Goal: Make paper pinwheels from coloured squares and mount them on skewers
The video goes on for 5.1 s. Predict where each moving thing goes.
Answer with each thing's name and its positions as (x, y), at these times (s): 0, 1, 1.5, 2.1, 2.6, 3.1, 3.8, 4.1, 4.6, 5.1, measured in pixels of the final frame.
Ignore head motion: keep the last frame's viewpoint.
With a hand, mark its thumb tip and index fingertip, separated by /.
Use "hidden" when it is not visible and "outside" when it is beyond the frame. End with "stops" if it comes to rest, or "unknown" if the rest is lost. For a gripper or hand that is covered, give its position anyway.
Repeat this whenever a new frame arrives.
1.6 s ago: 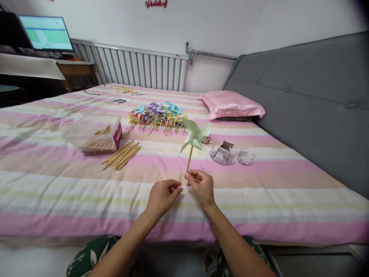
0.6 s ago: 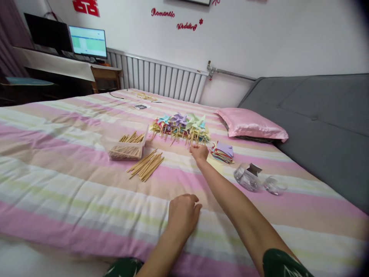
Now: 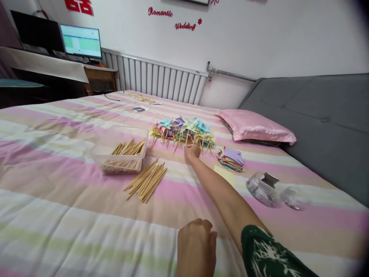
stack of yellow paper squares: (225, 176) (225, 176) (224, 174) (225, 181) (228, 213) (230, 211) (235, 213) (238, 215) (247, 220) (248, 207)
yellow paper square with diagonal slits: hidden hidden hidden hidden hidden hidden hidden hidden (239, 210) (256, 196)
left hand: (212, 232)/(214, 233) (212, 229)/(209, 226) (226, 235)/(221, 233) (212, 223)/(206, 221) (217, 226)/(211, 222) (221, 227)/(219, 218) (224, 224)/(219, 215) (225, 225)/(220, 217) (229, 225)/(225, 211) (234, 228)/(233, 229)
right hand: (186, 145)/(189, 144) (194, 158)/(193, 157) (236, 185)/(235, 177) (238, 188)/(233, 189) (247, 236)/(243, 221) (240, 232)/(238, 211) (240, 229)/(237, 211) (242, 228)/(238, 212) (253, 216)/(244, 220) (269, 211)/(253, 206)

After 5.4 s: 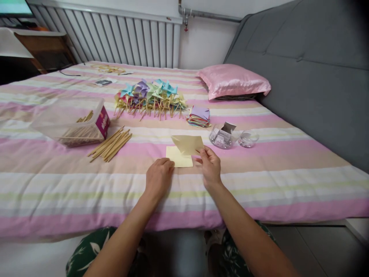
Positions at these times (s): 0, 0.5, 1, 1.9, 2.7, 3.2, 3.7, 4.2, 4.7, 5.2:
yellow paper square with diagonal slits: (188, 145) (182, 163) (179, 170) (176, 168) stops
left hand: (172, 167)/(175, 167) (160, 152)/(181, 169) (179, 170)/(179, 167) (177, 168)/(176, 166) stops
right hand: (202, 149)/(198, 147) (200, 157)/(196, 158) (196, 162)/(194, 149) (187, 164)/(188, 155) (184, 170)/(185, 156) stops

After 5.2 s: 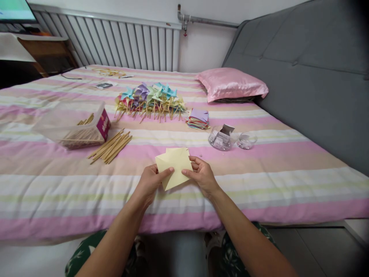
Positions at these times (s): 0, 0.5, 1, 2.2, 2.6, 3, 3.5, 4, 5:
yellow paper square with diagonal slits: (175, 169) (174, 169) (175, 169) (172, 166) (171, 166) (170, 166) (168, 164) (168, 165) (183, 164)
left hand: (176, 168)/(175, 167) (177, 169)/(175, 167) (177, 170)/(176, 167) (172, 166)/(171, 165) (172, 166)/(170, 165) (171, 166)/(170, 165) (168, 164)/(166, 163) (169, 164)/(167, 164) (126, 153)/(104, 143)
right hand: (183, 171)/(184, 158) (182, 171)/(184, 158) (183, 171)/(184, 159) (228, 157)/(223, 151) (224, 155)/(221, 154) (224, 157)/(221, 156) (202, 166)/(200, 166) (191, 169)/(194, 166) (188, 172)/(187, 164)

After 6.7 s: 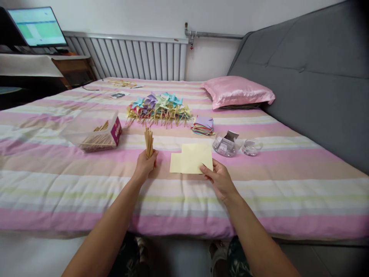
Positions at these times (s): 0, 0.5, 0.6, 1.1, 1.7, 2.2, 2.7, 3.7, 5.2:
yellow paper square with diagonal slits: (197, 158) (200, 157) (200, 157) (197, 159) (177, 177) (173, 175) (173, 178) (175, 179) (176, 180)
bunch of wooden skewers: (149, 148) (143, 157) (144, 158) (140, 162) stops
left hand: (159, 153)/(157, 156) (150, 160)/(140, 162) (152, 162)/(140, 164) (143, 156)/(140, 156) (172, 173)/(174, 175) (169, 171)/(169, 173) (168, 173)/(170, 174) (173, 178)/(176, 173) (172, 176)/(174, 174)
right hand: (200, 166)/(200, 160) (203, 165)/(203, 159) (203, 165)/(203, 159) (200, 167)/(200, 161) (182, 184)/(183, 172) (194, 170)/(190, 165) (190, 187)/(183, 181) (189, 191)/(182, 190) (196, 172)/(196, 161)

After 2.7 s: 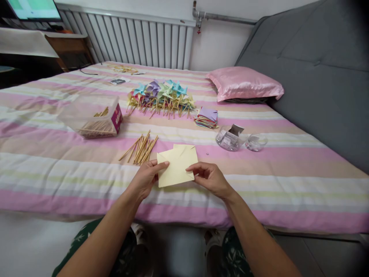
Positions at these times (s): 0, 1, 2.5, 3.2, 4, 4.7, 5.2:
yellow paper square with diagonal slits: (175, 168) (177, 169) (178, 170) (179, 172) (178, 176) (180, 177) (182, 178)
left hand: (171, 163)/(172, 164) (176, 168)/(178, 163) (175, 166)/(176, 164) (177, 167)/(180, 164) (182, 171)/(182, 169) (184, 171)/(185, 171) (185, 175)/(184, 170)
right hand: (192, 178)/(185, 171) (191, 182)/(184, 180) (199, 163)/(200, 152) (188, 181)/(185, 180) (186, 179)/(189, 182) stops

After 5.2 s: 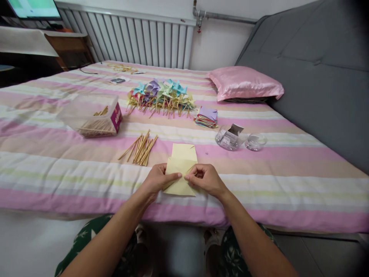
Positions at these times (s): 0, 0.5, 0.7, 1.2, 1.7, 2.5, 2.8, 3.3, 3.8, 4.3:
yellow paper square with diagonal slits: (180, 177) (178, 169) (181, 170) (187, 174) (185, 174) (171, 163) (173, 166) (174, 164) (176, 164) (179, 164)
left hand: (184, 175)/(183, 170) (181, 168)/(180, 162) (184, 169)/(183, 164) (183, 168)/(184, 172) (186, 172)/(186, 168) (171, 161)/(171, 156) (175, 164)/(175, 157) (179, 164)/(179, 159) (181, 166)/(180, 160) (182, 166)/(181, 163)
right hand: (185, 176)/(190, 180) (183, 174)/(187, 165) (186, 172)/(185, 169) (191, 171)/(189, 169) (188, 172)/(187, 170) (182, 180)/(175, 171) (181, 180)/(176, 174) (183, 172)/(183, 175) (186, 169)/(186, 172) (186, 169)/(187, 172)

